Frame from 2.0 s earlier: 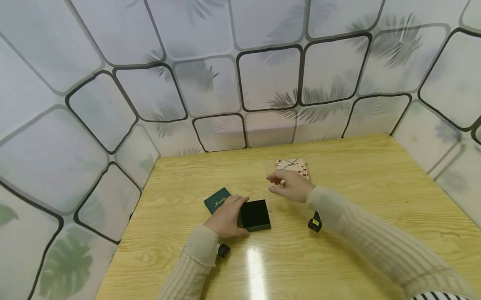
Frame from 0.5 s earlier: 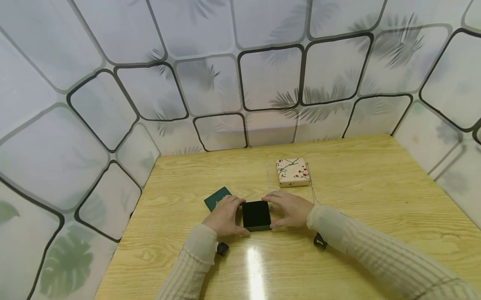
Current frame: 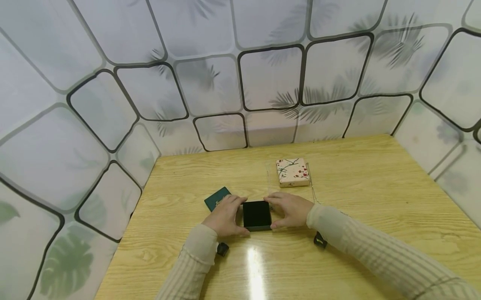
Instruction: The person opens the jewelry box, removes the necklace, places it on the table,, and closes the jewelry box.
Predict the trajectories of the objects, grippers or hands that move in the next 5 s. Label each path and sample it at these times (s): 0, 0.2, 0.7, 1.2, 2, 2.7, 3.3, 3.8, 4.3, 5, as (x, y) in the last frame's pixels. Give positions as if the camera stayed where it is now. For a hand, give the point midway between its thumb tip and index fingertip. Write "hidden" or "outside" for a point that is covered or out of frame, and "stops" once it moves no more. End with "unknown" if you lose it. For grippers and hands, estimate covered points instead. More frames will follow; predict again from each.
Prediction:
green jewelry box lid with gold lettering: (219, 200) (219, 200) (219, 200) (219, 200) (219, 200) (223, 203) (223, 202) (223, 202) (226, 200) (247, 209)
left hand: (249, 214) (249, 214) (250, 215) (250, 215) (242, 210) (219, 205) (219, 206) (220, 205) (223, 203) (243, 211)

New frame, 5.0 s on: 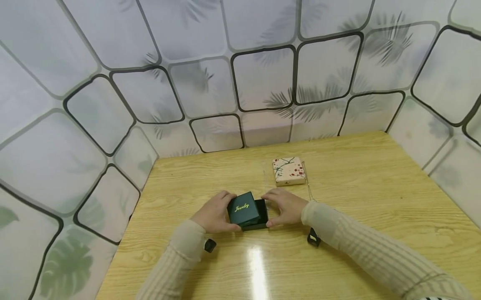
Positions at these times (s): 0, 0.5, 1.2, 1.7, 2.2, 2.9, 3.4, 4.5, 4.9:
green jewelry box lid with gold lettering: (243, 208) (249, 211) (251, 211) (253, 212) (252, 213) (253, 214) (253, 214) (248, 195) (247, 186)
green jewelry box base with black lining: (256, 216) (255, 217) (254, 219) (254, 220) (253, 220) (254, 220) (254, 220) (249, 202) (248, 194)
right hand: (263, 210) (262, 210) (263, 208) (262, 209) (261, 210) (262, 211) (262, 212) (256, 197) (255, 189)

